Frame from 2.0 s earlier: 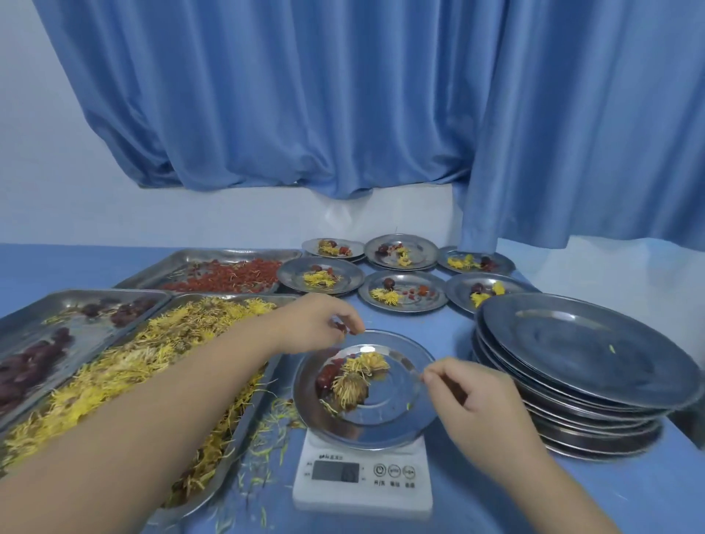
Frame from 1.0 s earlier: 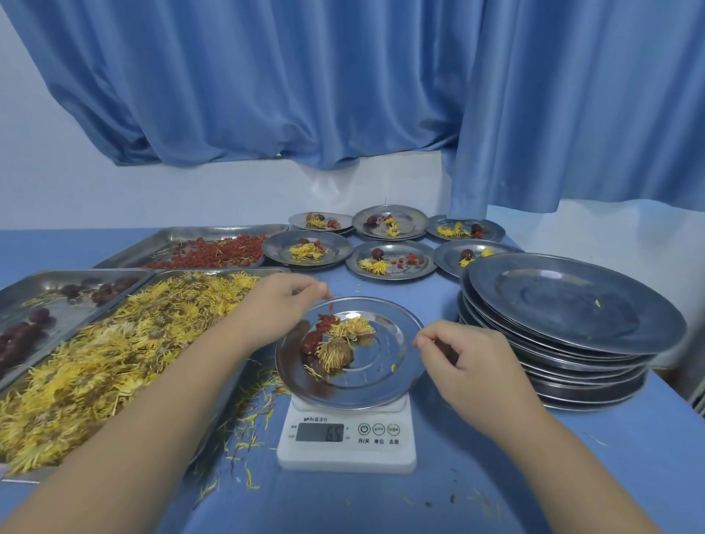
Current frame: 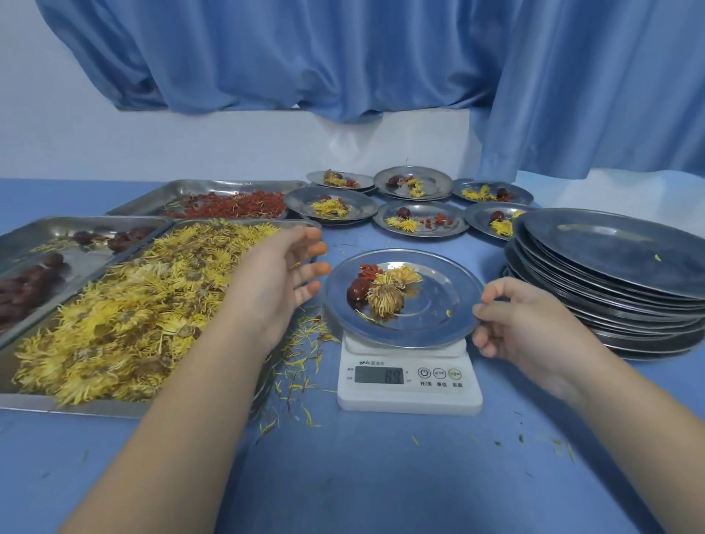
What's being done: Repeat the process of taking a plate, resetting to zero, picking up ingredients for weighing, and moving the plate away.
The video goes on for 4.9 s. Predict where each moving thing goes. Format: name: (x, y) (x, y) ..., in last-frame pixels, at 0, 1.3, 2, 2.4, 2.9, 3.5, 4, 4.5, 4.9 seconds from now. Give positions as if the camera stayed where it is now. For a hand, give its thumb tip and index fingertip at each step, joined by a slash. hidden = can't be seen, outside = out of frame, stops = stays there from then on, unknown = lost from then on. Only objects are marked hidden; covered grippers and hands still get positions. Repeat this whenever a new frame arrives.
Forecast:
steel plate with two flowers and a date: (405, 297) (416, 209) (420, 214) stops
wide steel plate: (622, 251) (622, 251) (622, 251) (622, 251) (584, 240) (586, 214) (414, 287) stops
left hand: (302, 230)/(321, 234) (256, 212)/(292, 207) (275, 214)/(307, 208) (313, 227)/(340, 223) (322, 235)/(351, 233) (304, 232)/(326, 230) (269, 231)/(286, 225) (274, 230)/(290, 225) (285, 231)/(304, 231)
right hand: (473, 311)/(484, 304) (437, 218)/(442, 215) (418, 215)/(421, 215) (491, 199)/(488, 203) (598, 278)/(593, 278) (629, 249)/(644, 249) (479, 337)/(475, 350) (445, 352)/(449, 352) (471, 396)/(469, 388)

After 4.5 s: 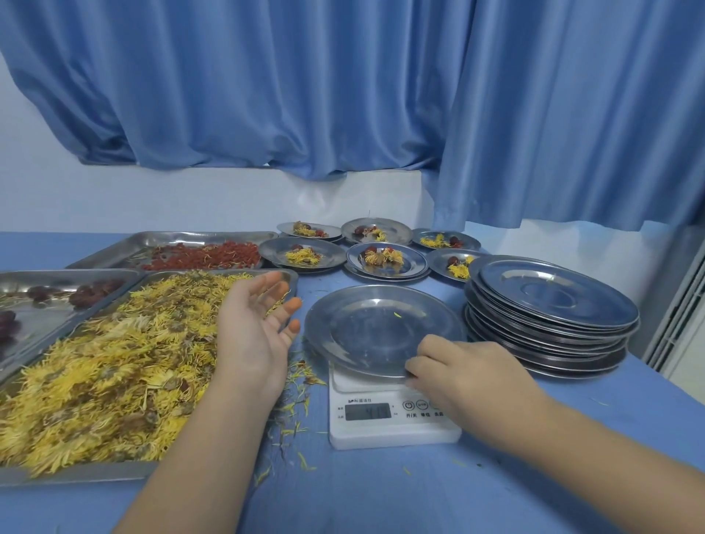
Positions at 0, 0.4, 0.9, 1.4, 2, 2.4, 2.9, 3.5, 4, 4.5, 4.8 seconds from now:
dried yellow chrysanthemum flower: hidden hidden hidden hidden hidden hidden hidden hidden hidden (187, 276) (257, 269)
left hand: (266, 278)/(281, 273) (277, 279)/(294, 279) (290, 282)/(305, 281) (296, 282)/(309, 283) (323, 286)/(329, 285) (307, 286)/(316, 278) (138, 308)/(149, 297) (212, 275)/(203, 274) (177, 329)/(212, 304) (192, 273)/(201, 260) (259, 269)/(277, 256)
right hand: (426, 384)/(429, 383) (453, 420)/(449, 415) (439, 434)/(430, 405) (433, 446)/(438, 426) (445, 399)/(457, 399) (407, 334)/(442, 367) (388, 373)/(436, 393) (394, 370)/(445, 390) (394, 369)/(448, 387) (398, 362)/(456, 381) (422, 338)/(478, 361)

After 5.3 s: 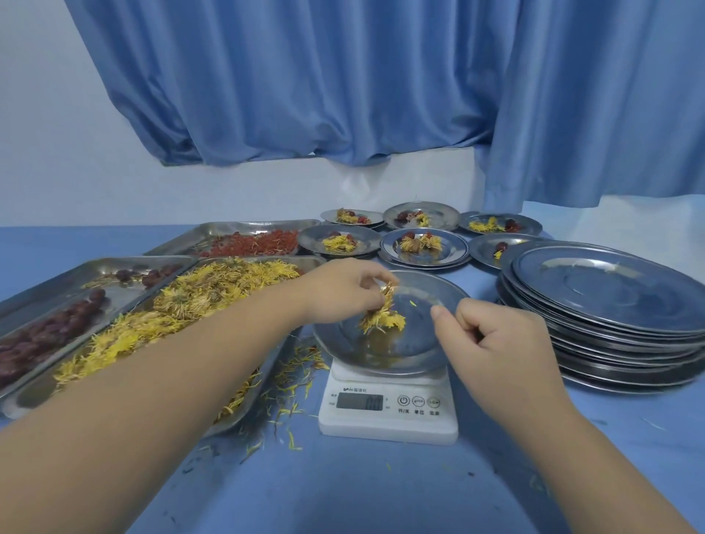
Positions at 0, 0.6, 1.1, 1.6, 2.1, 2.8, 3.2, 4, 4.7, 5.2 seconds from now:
dried red date: hidden hidden hidden hidden (81, 322) (268, 280) (371, 338) (401, 340) stops
left hand: (383, 296)/(400, 285) (336, 290)/(348, 287) (122, 273)/(137, 269) (56, 337)/(82, 328) (79, 320)/(73, 329) (262, 278)/(274, 269) (367, 326)/(381, 319) (252, 217)/(254, 221) (274, 249)/(278, 248) (269, 260)/(266, 262)
right hand: (432, 312)/(485, 350) (392, 340)/(442, 375) (236, 365)/(250, 379) (233, 378)/(245, 395) (243, 371)/(252, 394) (389, 264)/(370, 287) (429, 258)/(413, 271) (366, 210)/(361, 221) (381, 228)/(377, 237) (385, 229)/(379, 239)

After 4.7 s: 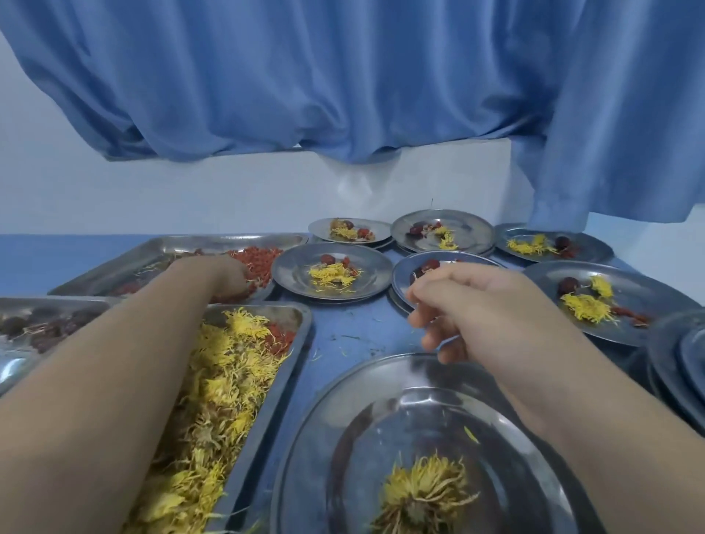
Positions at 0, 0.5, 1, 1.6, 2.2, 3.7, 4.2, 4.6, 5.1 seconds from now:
wide steel plate: (435, 473) (435, 473) (435, 473) (435, 473) (435, 473) (435, 473) (435, 473) (435, 473) (449, 500)
pinch of red goji berries: hidden hidden (234, 281) (245, 251) (394, 374) (379, 464) stops
left hand: (240, 283)/(248, 278) (233, 298)/(229, 300) (228, 273)/(231, 274) (238, 254)/(241, 251) (380, 366)/(401, 371) (387, 390)/(410, 364) (392, 400)/(399, 373) (286, 379)/(318, 404) (268, 380)/(320, 430)
right hand: (411, 287)/(404, 305) (419, 289)/(408, 310) (426, 278)/(415, 297) (434, 269)/(424, 286) (626, 425)/(630, 497) outside outside outside outside

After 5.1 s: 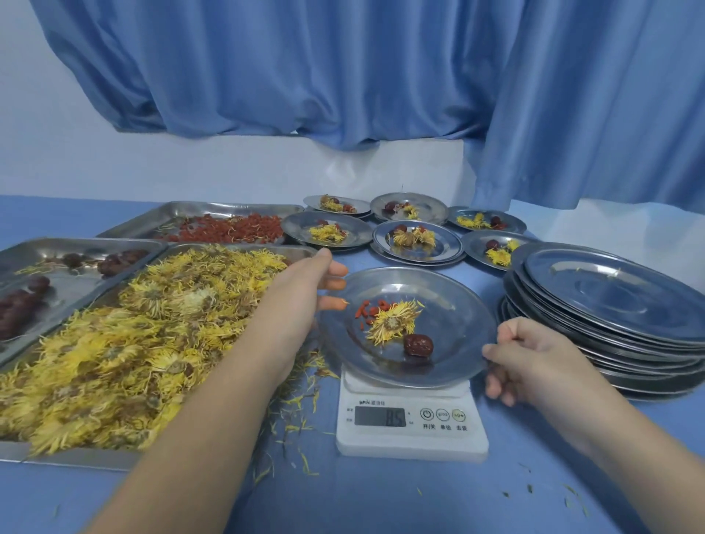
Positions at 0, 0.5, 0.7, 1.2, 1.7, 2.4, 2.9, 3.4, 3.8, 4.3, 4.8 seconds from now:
wide steel plate: (407, 326) (404, 269) (396, 237) (444, 220) (496, 234) (494, 243) stops
small shiny steel plate: (620, 292) (620, 292) (620, 292) (620, 292) (620, 292) (620, 292) (620, 292) (620, 292) (612, 285) (606, 283) (602, 275)
dried yellow chrysanthemum flower: (393, 322) (391, 265) (386, 232) (428, 216) (487, 231) (489, 240) stops
dried red date: (418, 346) (414, 287) (403, 252) (428, 227) (475, 236) (476, 244) stops
pinch of red goji berries: (371, 309) (367, 257) (362, 225) hidden hidden hidden hidden hidden hidden hidden hidden
left hand: (325, 247)/(349, 270) (314, 178)/(346, 200) (297, 154)/(327, 174) (335, 179)/(358, 190) (340, 186)/(359, 196) (338, 191)/(355, 194) (381, 236)/(388, 246) (404, 283)/(414, 289) (399, 284)/(412, 288) (398, 301)/(403, 308) (396, 296)/(402, 303)
right hand: (483, 351)/(499, 350) (476, 301)/(489, 291) (461, 266)/(473, 257) (458, 218)/(449, 232) (472, 236)/(484, 241) (453, 253)/(459, 248) (483, 233)/(483, 222) (554, 308)/(557, 295) (544, 308)/(556, 298) (572, 295)/(557, 293) (577, 288)/(559, 284)

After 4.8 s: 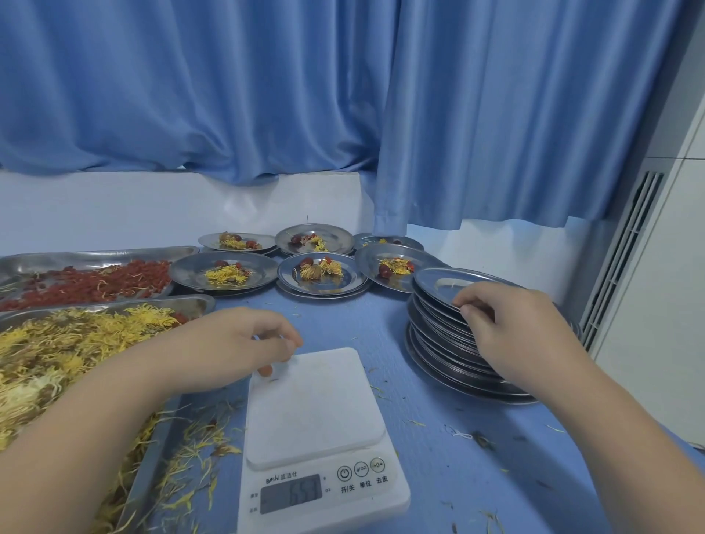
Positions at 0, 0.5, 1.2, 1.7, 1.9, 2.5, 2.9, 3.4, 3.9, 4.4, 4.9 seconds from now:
small shiny steel plate: (485, 290) (471, 271) (454, 255) (310, 376) (308, 377) (319, 386) stops
left hand: (299, 342)/(308, 348) (301, 341)/(309, 347) (274, 307)/(278, 310) (226, 290)/(224, 299) (231, 292)/(229, 307) (243, 305)/(258, 304) (167, 412)/(190, 405) (156, 427)/(185, 423) (192, 433)/(215, 441) (192, 426)/(214, 421) (95, 435)/(144, 378)
right hand: (466, 307)/(451, 305) (500, 305)/(456, 295) (470, 287)/(464, 290) (350, 417)/(342, 428) (326, 433)/(348, 436) (364, 375)/(421, 401) (381, 419)/(423, 440) (376, 510)/(382, 491) (380, 468)/(435, 491) (338, 422)/(402, 454) (345, 424)/(412, 450)

